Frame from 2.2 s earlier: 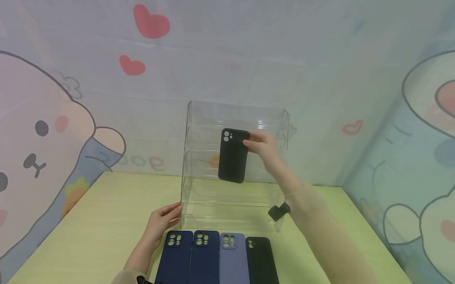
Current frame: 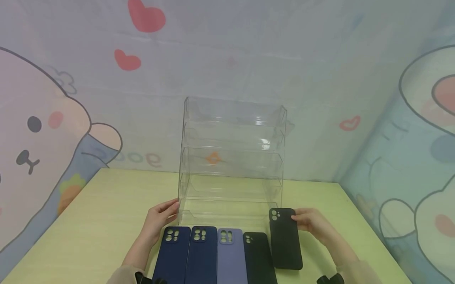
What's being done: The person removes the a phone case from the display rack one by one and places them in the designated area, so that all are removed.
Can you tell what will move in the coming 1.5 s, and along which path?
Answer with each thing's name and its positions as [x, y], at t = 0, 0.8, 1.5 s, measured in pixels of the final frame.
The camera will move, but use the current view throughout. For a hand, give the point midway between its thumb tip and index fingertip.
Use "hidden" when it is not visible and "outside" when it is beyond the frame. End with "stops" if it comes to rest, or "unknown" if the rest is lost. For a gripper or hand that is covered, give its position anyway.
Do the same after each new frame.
black phone case: [286, 239] [288, 256] [287, 259]
right hand: [282, 212] [281, 226] [282, 231]

